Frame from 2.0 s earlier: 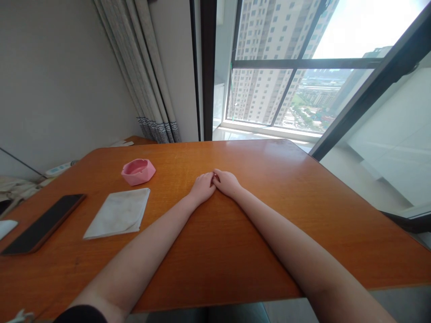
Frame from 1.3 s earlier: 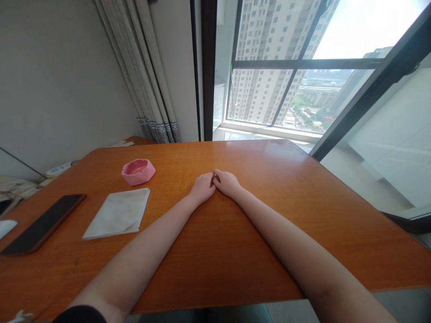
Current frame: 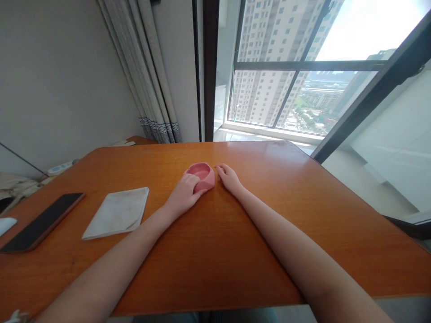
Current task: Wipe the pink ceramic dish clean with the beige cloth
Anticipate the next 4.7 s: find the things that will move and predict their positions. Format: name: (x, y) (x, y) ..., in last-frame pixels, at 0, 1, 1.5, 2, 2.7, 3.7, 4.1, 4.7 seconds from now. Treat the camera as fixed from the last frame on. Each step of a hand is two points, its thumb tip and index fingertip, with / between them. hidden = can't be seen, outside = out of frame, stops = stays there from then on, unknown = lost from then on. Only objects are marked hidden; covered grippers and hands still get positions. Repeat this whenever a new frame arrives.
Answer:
pink ceramic dish: (200, 176) (201, 185) (201, 185) (201, 185) (201, 179) (187, 171) (189, 171) (189, 175)
beige cloth: (118, 213) (118, 213) (150, 190) (186, 166) (203, 183) (203, 179) (198, 184) (195, 189)
left hand: (206, 190)/(200, 189) (165, 176)/(169, 166) unknown
right hand: (218, 166)/(214, 169) (220, 165)/(214, 169) (218, 167)/(214, 171) (208, 159)/(198, 161) (212, 191)/(204, 186) (204, 182)/(198, 180) (199, 188)/(194, 184) (194, 189)/(192, 190)

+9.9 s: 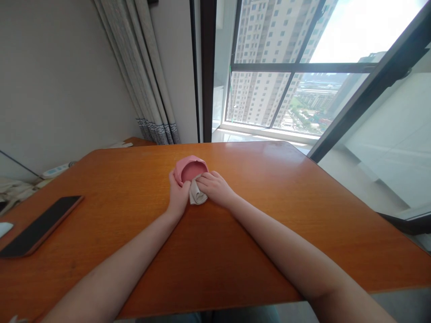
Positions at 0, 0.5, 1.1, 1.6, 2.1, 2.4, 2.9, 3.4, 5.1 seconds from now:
beige cloth: (198, 191) (197, 193) (195, 195) (196, 195) (196, 195) (213, 173) (194, 189) (196, 191) (187, 195)
left hand: (188, 181)/(179, 169) (189, 182)/(182, 170) (190, 181)/(182, 173) (192, 178)/(184, 174) (191, 179)/(184, 174) (189, 177)/(182, 173) (185, 177)/(179, 174) (191, 175)/(187, 173) (181, 175)/(182, 176)
right hand: (198, 187)/(198, 187) (198, 188)/(199, 188) (196, 190)/(198, 190) (196, 189)/(197, 189) (197, 189)/(196, 189) (209, 176)/(206, 162) (199, 191)/(191, 180) (198, 185)/(198, 186) (191, 189)/(190, 189)

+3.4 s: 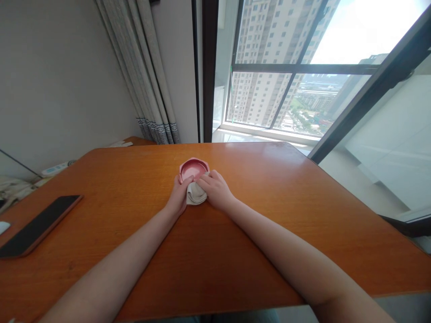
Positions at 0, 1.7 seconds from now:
beige cloth: (197, 192) (187, 196)
left hand: (192, 176)/(188, 173) (182, 175)/(182, 176)

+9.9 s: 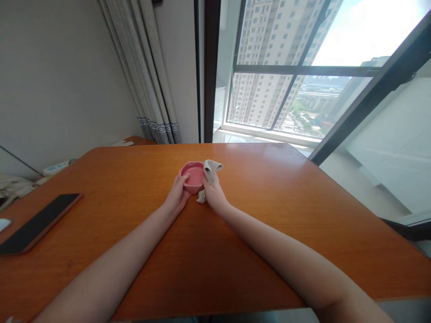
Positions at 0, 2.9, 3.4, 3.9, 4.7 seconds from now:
beige cloth: (210, 176) (214, 170) (217, 168) (208, 174) (213, 176)
left hand: (192, 174)/(192, 168) (192, 174)/(194, 170) (194, 174)/(196, 171) (184, 170)/(188, 166) (179, 171)/(183, 168)
right hand: (205, 174)/(208, 165) (210, 169)/(206, 163) (212, 171)/(211, 163) (202, 180)/(204, 169) (208, 172)/(203, 173)

